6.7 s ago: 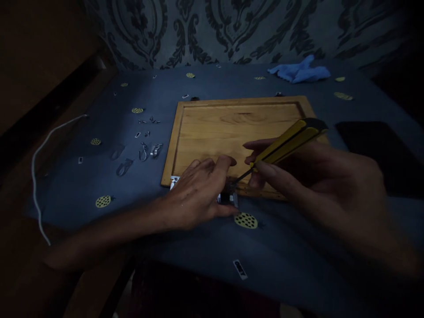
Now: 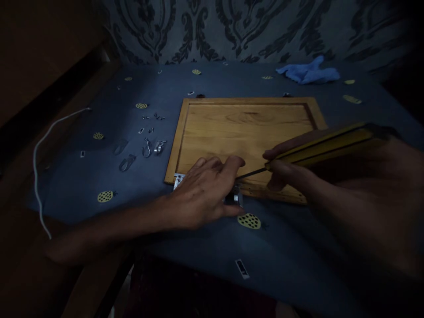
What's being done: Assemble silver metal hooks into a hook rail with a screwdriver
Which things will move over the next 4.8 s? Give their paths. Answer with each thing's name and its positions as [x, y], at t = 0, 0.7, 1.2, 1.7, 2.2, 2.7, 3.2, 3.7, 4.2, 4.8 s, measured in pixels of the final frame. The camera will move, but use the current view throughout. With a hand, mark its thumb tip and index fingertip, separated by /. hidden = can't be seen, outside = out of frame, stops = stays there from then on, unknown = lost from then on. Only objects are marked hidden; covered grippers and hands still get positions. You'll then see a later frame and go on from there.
yellow and black screwdriver: hidden [308, 153] [294, 153] [310, 152] [302, 154] [305, 151] [320, 143] [317, 135] [317, 137] [321, 116]
left hand: [244, 214]/[244, 171] [244, 215]/[245, 170] [243, 212]/[243, 170] [246, 216]/[245, 169] [245, 214]/[245, 169] [316, 149]/[311, 113] [390, 128]/[350, 154] unknown

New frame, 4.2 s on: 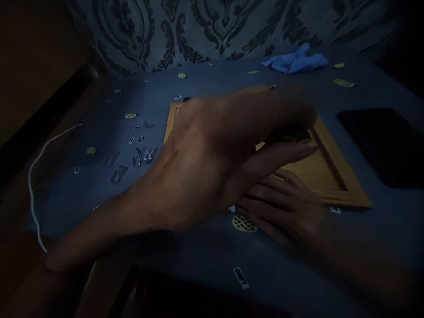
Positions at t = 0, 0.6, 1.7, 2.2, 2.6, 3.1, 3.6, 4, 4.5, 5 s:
yellow and black screwdriver: [282, 137] hidden [269, 128] [265, 136] [264, 140] [258, 134] [259, 134] [255, 141] [252, 146] [254, 147]

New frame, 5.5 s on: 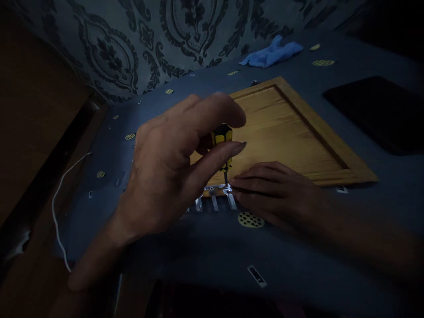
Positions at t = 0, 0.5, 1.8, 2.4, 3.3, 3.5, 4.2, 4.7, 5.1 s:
left hand: [250, 145]/[251, 136] [249, 142]/[245, 133] [248, 151]/[252, 133] [255, 155]/[240, 150] [255, 153]/[254, 137] [253, 149]/[247, 144] [245, 141]/[248, 137] [262, 145]/[252, 140] [259, 148]/[256, 128]

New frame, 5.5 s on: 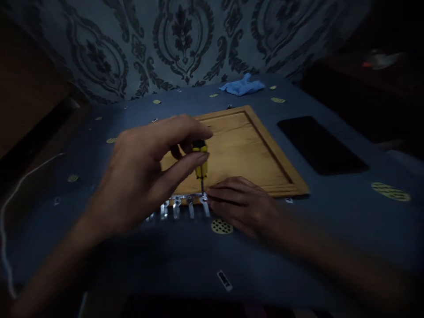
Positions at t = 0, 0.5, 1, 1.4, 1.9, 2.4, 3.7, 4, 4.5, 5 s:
left hand: [214, 153]/[224, 139] [218, 163]/[217, 149] [220, 163]/[217, 150] [216, 163]/[215, 148] [219, 163]/[213, 147] [209, 161]/[218, 155] [213, 162]/[208, 155] [218, 163]/[208, 152] [225, 165]/[213, 155] [224, 164]/[218, 157]

